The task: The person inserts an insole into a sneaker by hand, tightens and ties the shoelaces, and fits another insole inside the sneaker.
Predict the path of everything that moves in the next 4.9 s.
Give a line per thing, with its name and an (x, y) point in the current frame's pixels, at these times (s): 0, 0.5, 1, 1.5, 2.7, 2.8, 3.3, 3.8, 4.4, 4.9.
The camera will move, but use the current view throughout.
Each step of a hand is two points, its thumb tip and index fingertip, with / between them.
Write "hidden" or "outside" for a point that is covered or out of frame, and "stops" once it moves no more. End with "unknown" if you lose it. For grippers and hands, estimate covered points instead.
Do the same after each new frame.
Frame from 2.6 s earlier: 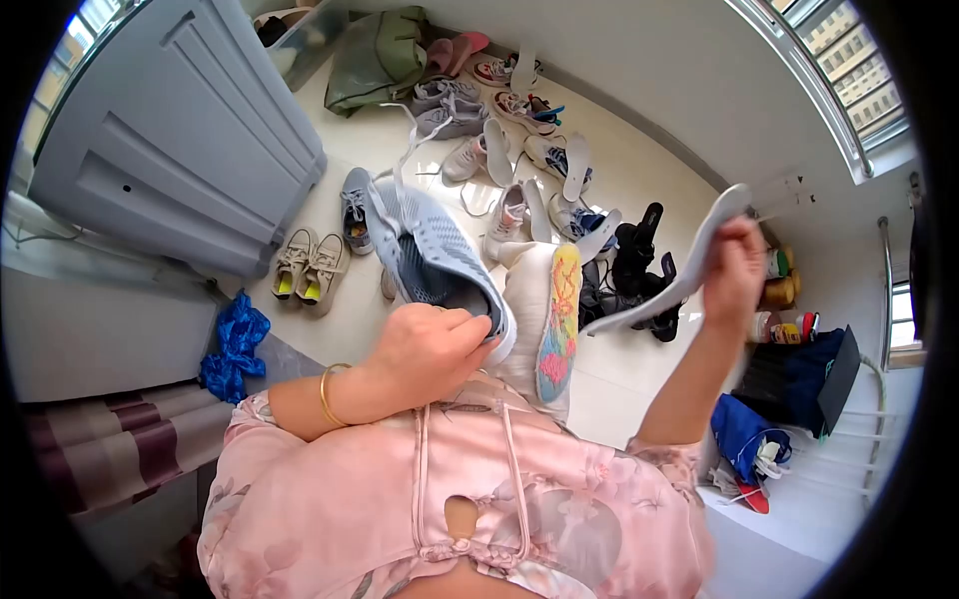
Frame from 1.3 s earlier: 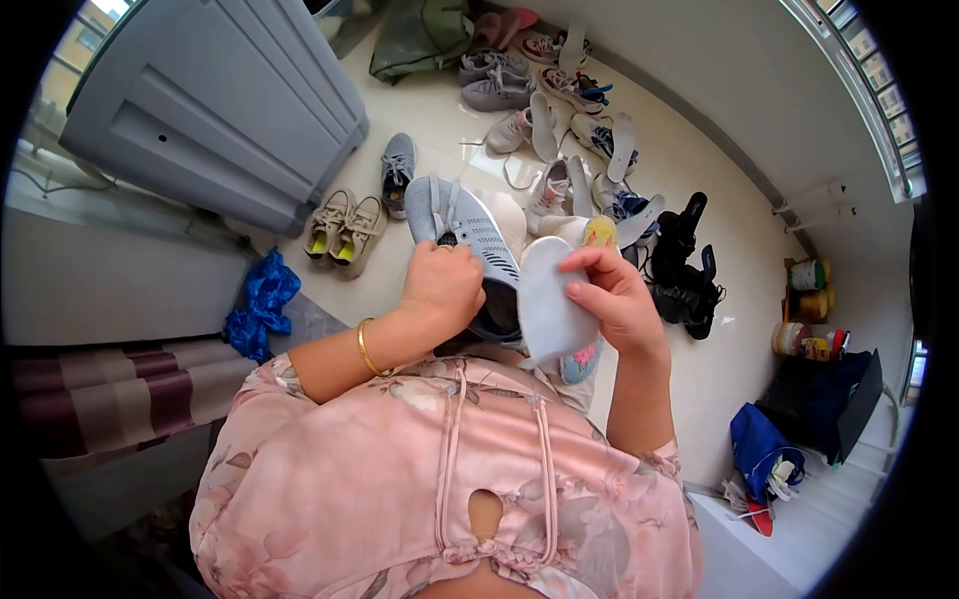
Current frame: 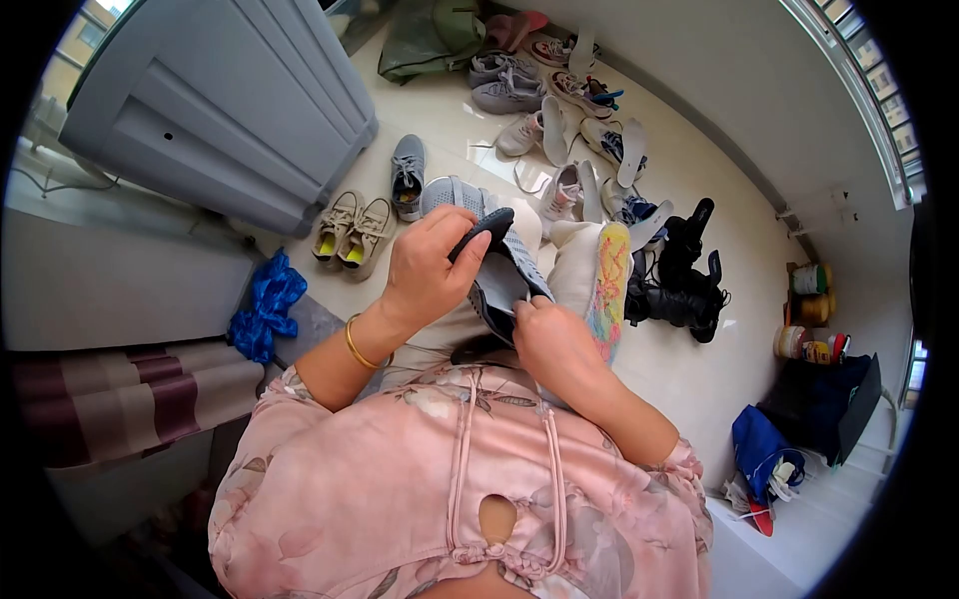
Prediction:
light gray mesh sneaker: (491, 262) (486, 242) (481, 249) (473, 243) (480, 246) (479, 247) (482, 242) (485, 244) stops
left hand: (484, 236)/(472, 232) (496, 255)/(487, 251) (435, 179)/(456, 176) (431, 182)/(452, 184) (433, 174)/(452, 179) (434, 176)/(451, 180) (431, 173)/(449, 177) (437, 177)/(454, 180) (442, 179)/(460, 181) (448, 179)/(464, 182)
right hand: (529, 330)/(527, 324) (480, 249)/(465, 245) (489, 263)/(478, 251) (495, 301)/(486, 269) (450, 215)/(448, 205) (448, 224)/(446, 214) (450, 224)/(447, 206) (455, 228)/(458, 212) (488, 259)/(487, 242) (474, 230)/(467, 224)

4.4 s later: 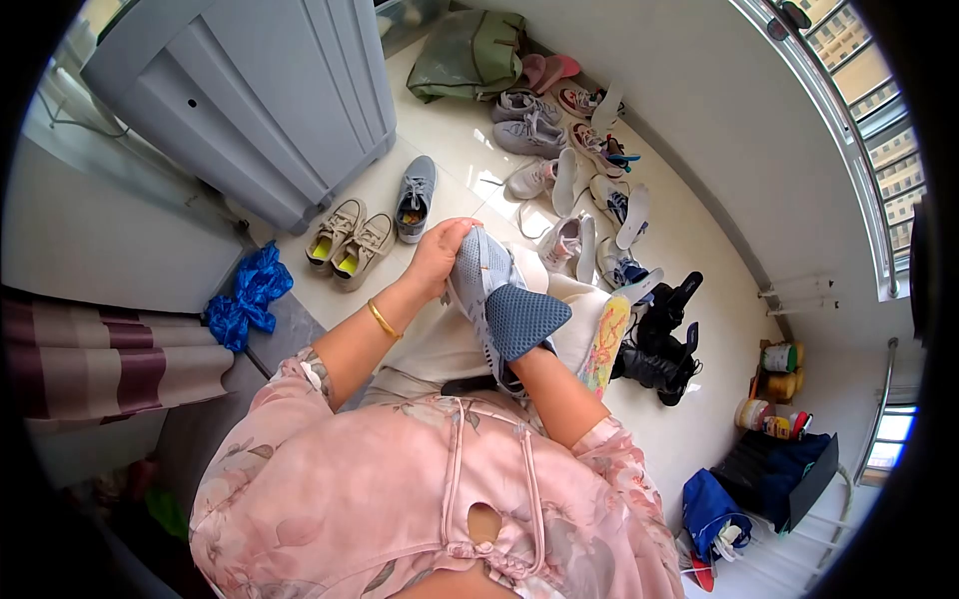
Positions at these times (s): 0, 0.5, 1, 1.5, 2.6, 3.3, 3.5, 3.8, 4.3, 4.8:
plain gray insole: hidden hidden hidden hidden hidden (520, 345) (517, 328) (503, 324) (508, 335) (522, 333)
left hand: (467, 222)/(482, 227) (473, 223)/(485, 228) (477, 225)/(488, 226) (469, 222)/(485, 224) (472, 229)/(486, 225) (489, 215)/(503, 214) (497, 217)/(511, 217) (485, 219)/(497, 219) stops
right hand: (490, 305)/(491, 287) (488, 278)/(480, 269) (487, 303)/(482, 301) (483, 281)/(476, 273) (486, 275)/(477, 257) (554, 393)/(553, 383) (519, 382)/(517, 374) (509, 368)/(508, 362) (520, 392)/(518, 391) (496, 388)/(518, 382)

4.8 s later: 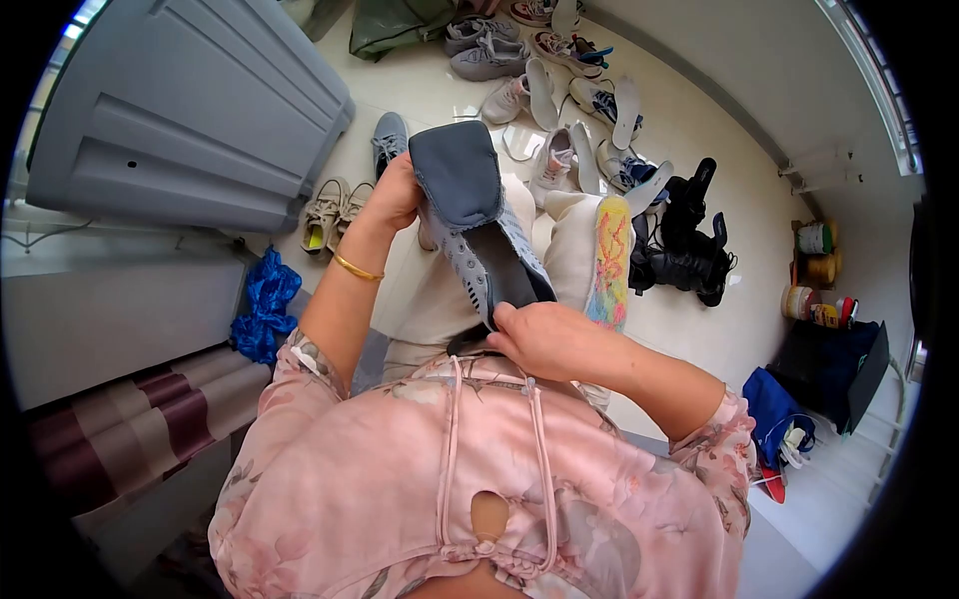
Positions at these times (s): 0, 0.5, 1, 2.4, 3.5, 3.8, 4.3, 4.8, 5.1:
light gray mesh sneaker: (481, 237) (479, 235) (469, 252) (487, 245) (473, 243) (481, 231) (487, 248) (479, 245) (485, 255)
plain gray insole: (506, 273) (480, 283) (474, 299) (501, 320) (485, 322) stops
gray shoelace: hidden hidden hidden (475, 187) (475, 189) (480, 189) (481, 192) (494, 200) (497, 182)
left hand: (439, 154)/(454, 148) (453, 135)/(463, 133) (445, 207)/(444, 194) (474, 277)/(482, 274) (441, 262)/(441, 252) (464, 268)/(459, 249) (477, 300)/(472, 273) (480, 269)/(460, 259) (486, 234)/(483, 192)
right hand: (490, 343)/(517, 329) (481, 356)/(481, 334) (494, 256)/(499, 230) (523, 238)/(510, 219) (507, 281)/(490, 247) (486, 284)/(477, 258) (518, 245)/(523, 232) (493, 185)/(503, 188) (491, 191)/(503, 164)

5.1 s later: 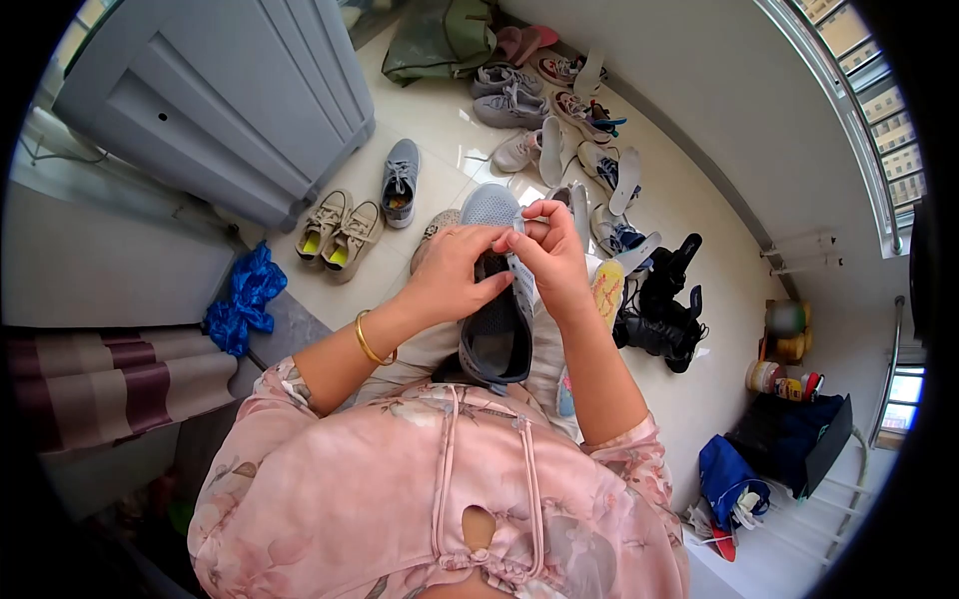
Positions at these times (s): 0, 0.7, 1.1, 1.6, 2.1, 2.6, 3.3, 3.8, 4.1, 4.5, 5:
light gray mesh sneaker: (496, 288) (498, 284) (531, 269) stops
gray shoelace: (520, 226) (627, 253) (596, 313) (477, 219) (493, 267) (535, 243) (538, 266) (545, 281) (548, 263) (540, 261) (548, 286)
left hand: (499, 270)/(504, 232) (488, 274)/(500, 237) (536, 220)/(559, 227) (405, 91)/(457, 78) (458, 178)/(485, 177) (536, 274)/(534, 267) (515, 288)/(525, 280) (521, 273)/(532, 261) (547, 274)/(539, 271) (556, 280)/(553, 298) (567, 327)/(580, 310)
right hand: (514, 232)/(527, 211) (801, 257)/(804, 232) (681, 289)/(697, 267) (581, 274)/(588, 257) (648, 289)/(637, 289) (589, 277)/(578, 285) (559, 280)/(543, 284) (553, 300)/(549, 314) (598, 305)/(592, 315) (616, 317)/(610, 327) (588, 314)/(578, 318)

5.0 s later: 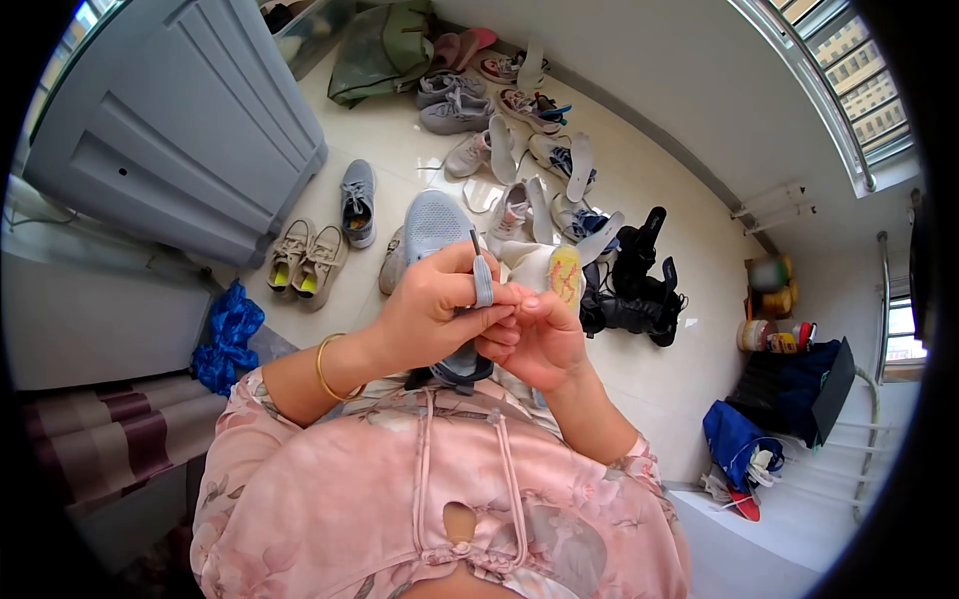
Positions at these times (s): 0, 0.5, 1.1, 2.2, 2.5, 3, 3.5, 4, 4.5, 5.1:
light gray mesh sneaker: (442, 258) (442, 258) (442, 258) (442, 258) (442, 258) (442, 258) (442, 258) (442, 258) (442, 258) (450, 290)
gray shoelace: (482, 280) (504, 350) (499, 354) (467, 280) (460, 283) (471, 299) (480, 319) (461, 296) (488, 309) (449, 258)
left hand: (507, 317)/(516, 298) (478, 331)/(496, 313) (474, 333)/(502, 317) (500, 307)/(515, 310) (491, 308)/(505, 309) (495, 318)/(503, 308) (482, 335)/(491, 321) (488, 327)/(495, 320) (487, 316)/(483, 310) (418, 209)/(438, 223)
right hand: (529, 301)/(520, 307) (522, 315)/(509, 323) (532, 321)/(517, 325) (533, 339)/(510, 313) (538, 341)/(510, 310) (534, 343)/(507, 317) (523, 356)/(501, 330) (527, 355)/(501, 330) (522, 355)/(507, 333) (464, 314)/(478, 280)

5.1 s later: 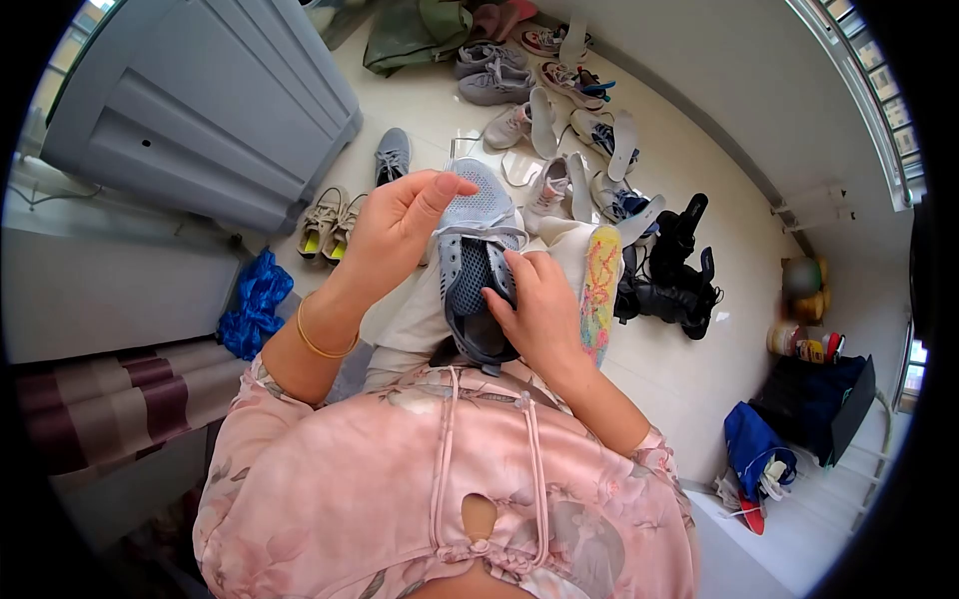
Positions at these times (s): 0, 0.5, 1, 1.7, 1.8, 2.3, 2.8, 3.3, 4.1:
light gray mesh sneaker: (479, 267) (475, 261) (477, 248) (472, 258) (472, 257) (471, 260) (459, 257) stops
plain gray insole: (482, 335) (483, 333) (486, 334) (481, 329) (480, 328) (476, 328) (471, 327) (457, 327) (463, 327)
gray shoelace: (479, 232) (280, 184) (433, 216) (441, 202) (439, 202) (502, 230) (618, 241) (642, 255) (513, 229)
left hand: (447, 177)/(470, 193) (126, 142)/(137, 116) (491, 258)/(490, 253) (483, 242)/(479, 241) (483, 243)/(481, 239) (483, 258)/(483, 224) (438, 273)/(433, 236) (426, 255)/(432, 240) (424, 261)/(425, 257)
right hand: (494, 292)/(511, 257) (511, 274)/(512, 247) (518, 249)/(513, 237) (513, 249)/(507, 237) (512, 247)/(505, 237) (525, 217)/(524, 216) (773, 234)/(767, 242) (813, 274)/(805, 280) (506, 182)/(512, 209)

